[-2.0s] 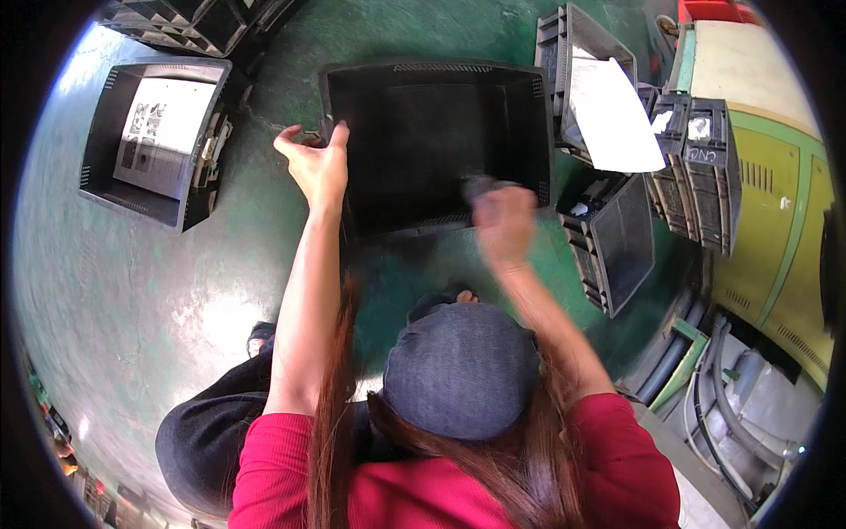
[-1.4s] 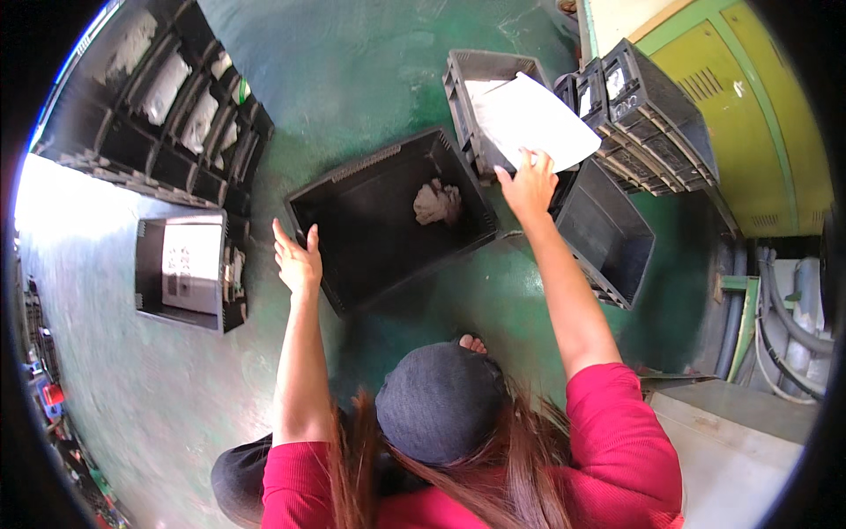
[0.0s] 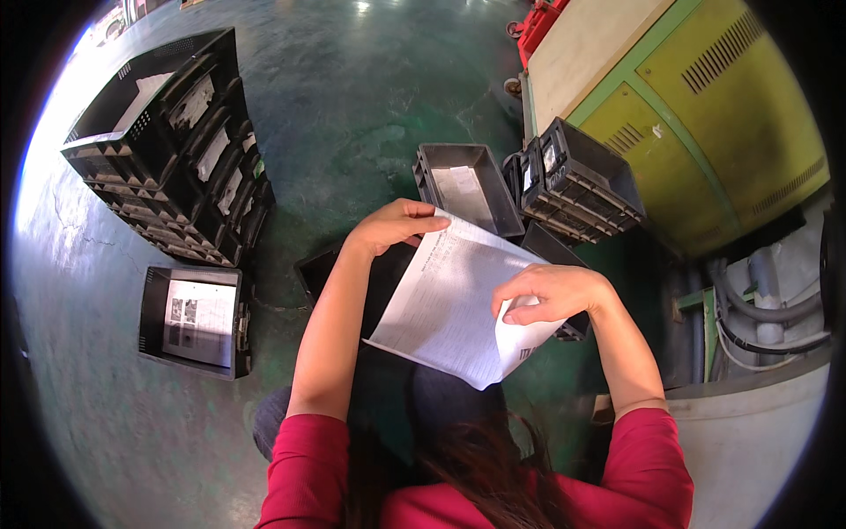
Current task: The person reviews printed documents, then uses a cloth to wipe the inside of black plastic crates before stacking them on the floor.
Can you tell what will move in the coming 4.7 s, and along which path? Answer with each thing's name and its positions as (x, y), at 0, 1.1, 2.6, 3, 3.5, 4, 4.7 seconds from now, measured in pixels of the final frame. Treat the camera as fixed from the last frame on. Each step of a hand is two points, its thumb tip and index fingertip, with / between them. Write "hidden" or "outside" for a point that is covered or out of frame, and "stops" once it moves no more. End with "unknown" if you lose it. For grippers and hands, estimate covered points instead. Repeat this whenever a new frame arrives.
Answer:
printed paper sheet with black header: (456, 299) (481, 200) (418, 204) (415, 218) (427, 234) (427, 235) (404, 233)
left hand: (446, 222)/(447, 226) (283, 201)/(308, 188) (364, 173)/(324, 117) (393, 178)/(384, 179) (399, 178)/(389, 183) (387, 190)/(381, 185) (339, 139)/(342, 154)
right hand: (512, 323)/(501, 315) (561, 195)/(549, 192) (454, 168)/(452, 155) (420, 161)/(425, 164) (424, 149)/(433, 162) (440, 148)/(451, 158) (511, 160)/(501, 166)

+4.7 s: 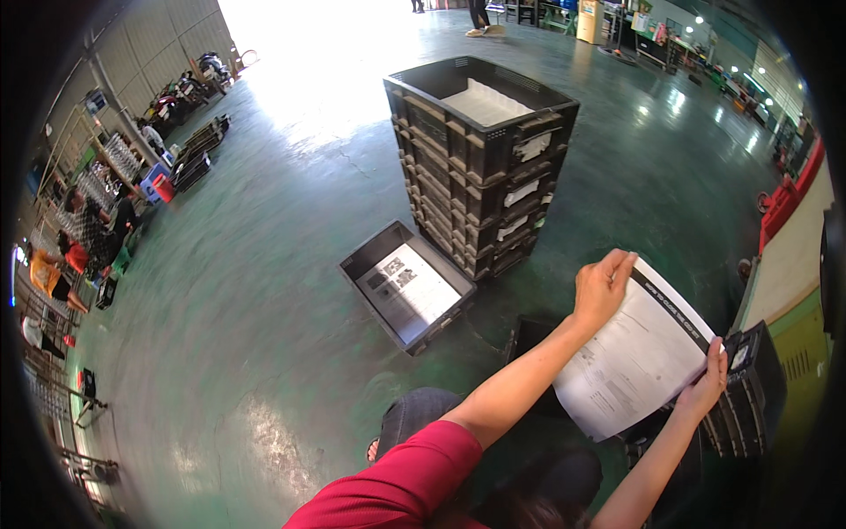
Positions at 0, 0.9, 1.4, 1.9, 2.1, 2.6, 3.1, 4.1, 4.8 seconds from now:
printed paper sheet with black header: (632, 350) (642, 344) (721, 351) (686, 341) (663, 340) (701, 337) (751, 339) (654, 302) (658, 320)
left hand: (631, 256)/(625, 267) (679, 318)/(691, 267) (653, 325)/(669, 298) (689, 315)/(691, 297) (676, 297)/(675, 290) (663, 302)/(667, 294) (649, 308)/(654, 304) (663, 364)/(667, 304) (644, 298)/(643, 286)
right hand: (718, 340)/(710, 341) (686, 311)/(685, 313) (790, 245)/(787, 256) (705, 299)/(705, 300) (684, 285)/(686, 287) (751, 243)/(752, 248) unknown

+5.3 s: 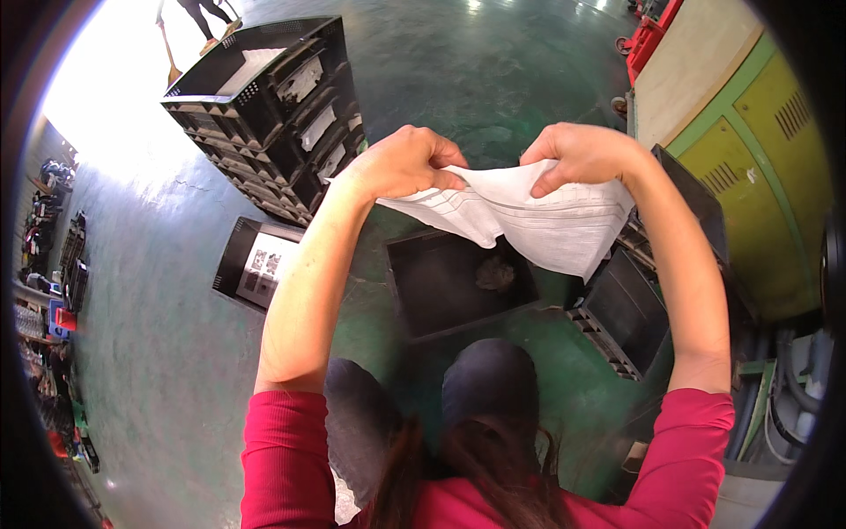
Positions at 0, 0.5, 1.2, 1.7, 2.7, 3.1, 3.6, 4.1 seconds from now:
printed paper sheet with black header: (496, 209) (459, 231) (465, 211) (461, 202) (454, 213) (458, 218) (456, 209) (485, 177)
left hand: (462, 183)/(457, 161) (474, 166)/(460, 158) (454, 157)/(445, 151) (386, 165)/(368, 161) (295, 160)/(294, 159) (294, 172)/(292, 171) (318, 199)/(269, 150) (307, 179)/(305, 175)
right hand: (540, 197)/(533, 184) (489, 156)/(500, 151) (476, 155)/(482, 147) (593, 117)/(588, 127) (608, 137)/(595, 150) (595, 149)/(583, 156) (606, 143)/(606, 140) (631, 148)/(627, 147)

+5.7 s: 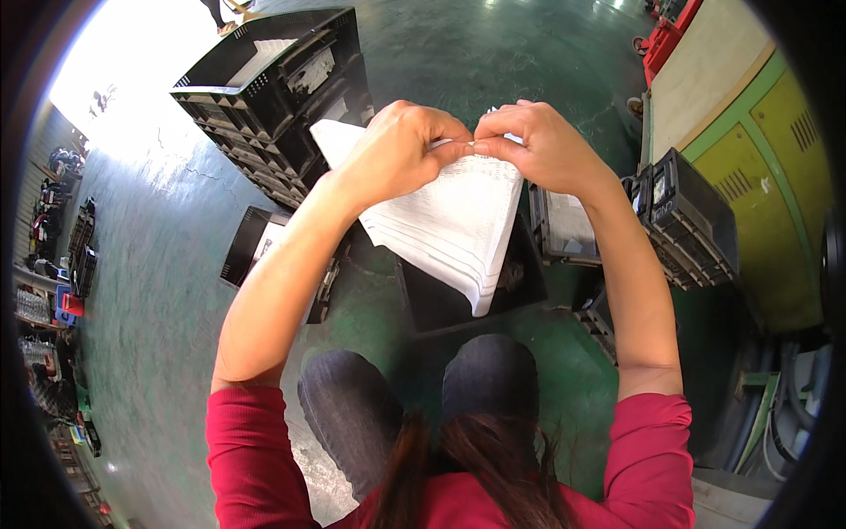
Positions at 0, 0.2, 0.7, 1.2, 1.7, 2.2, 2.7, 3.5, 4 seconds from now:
printed paper sheet with black header: (449, 218) (450, 213) (455, 213) (483, 222) (478, 183) (506, 230) (505, 204) (536, 205) (540, 206)
torn printed paper sheet: hidden hidden hidden hidden hidden hidden hidden (387, 182) (369, 183)
left hand: (467, 150)/(461, 142) (453, 148)/(449, 141) (381, 174)/(370, 167) (336, 217)/(333, 201) (293, 129)/(268, 93) (338, 168)/(342, 144) (353, 164)/(334, 113) (331, 170)/(313, 126) (316, 177)/(291, 136)
right hand: (480, 148)/(489, 147) (493, 155)/(499, 147) (564, 138)/(568, 145) (601, 157)/(598, 148) (619, 147)/(613, 132) (626, 165)/(624, 141) (621, 180)/(622, 151) (605, 177)/(611, 143) (608, 181)/(616, 150)

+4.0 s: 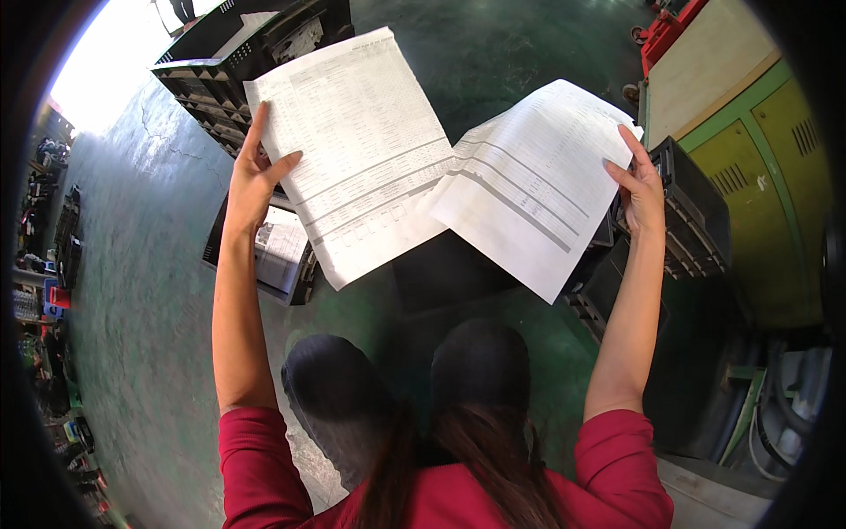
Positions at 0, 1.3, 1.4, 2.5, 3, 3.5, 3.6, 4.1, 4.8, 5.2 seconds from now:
gray cleaning cloth: hidden hidden hidden (485, 245) (590, 264) (535, 255) (537, 255) (487, 271) (299, 306) (254, 354)
printed paper sheet with black header: (535, 185) (479, 237) (470, 239) (415, 199) (470, 252) (464, 255) (462, 257) (451, 254) (451, 260) (452, 263)
torn printed paper sheet: (354, 156) (263, 257) (271, 269) (351, 298) stops
left hand: (298, 150)/(273, 107) (226, 276)/(209, 243) (232, 283)/(222, 247) (370, 226)/(378, 216) (421, 277)/(406, 278) (427, 260)/(408, 240) (423, 267)/(413, 237) (431, 267)/(406, 236) (337, 288)/(331, 268) (292, 329)/(280, 300)
right hand: (609, 163)/(618, 132) (473, 281)/(453, 274) (470, 281)/(451, 274) (487, 263)/(484, 245) (590, 259)/(593, 245) (543, 241)/(532, 226) (541, 244)/(528, 225) (482, 260)/(481, 248) (459, 296)/(439, 275) (429, 292)/(413, 279)

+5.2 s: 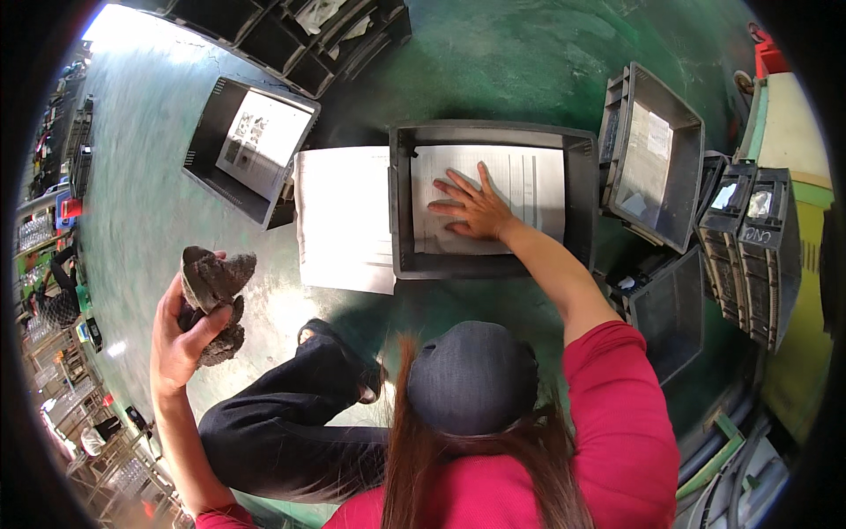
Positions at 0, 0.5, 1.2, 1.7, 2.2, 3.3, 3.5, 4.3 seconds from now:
black plastic crate: (493, 200) (494, 196) (451, 192) (202, 171) (185, 184) (215, 171) stops
gray cleaning cloth: (214, 302) (184, 295) (82, 270) (70, 312) (86, 282) (145, 172) (166, 165) (181, 219)
printed paper sheet with black header: (488, 198) (488, 197) (438, 205) (254, 142) (243, 152) (222, 125) stops
black plastic crate: (661, 315) (661, 315) (661, 315) hidden hidden (646, 331) (650, 307) (595, 265)
left hand: (226, 317)/(220, 264) (199, 305)/(188, 252) (68, 264)/(64, 240) (46, 306)/(42, 286) (53, 274)/(51, 256) (152, 159)/(150, 138) (164, 153)/(160, 131) (154, 167)/(149, 140)
right hand: (449, 230)/(433, 209) (591, 209)/(607, 200) (582, 244)/(588, 241) (272, 163)/(300, 159) (242, 161)/(265, 164) (659, 357)/(664, 354) (721, 370)/(710, 347) (643, 342)/(628, 324)

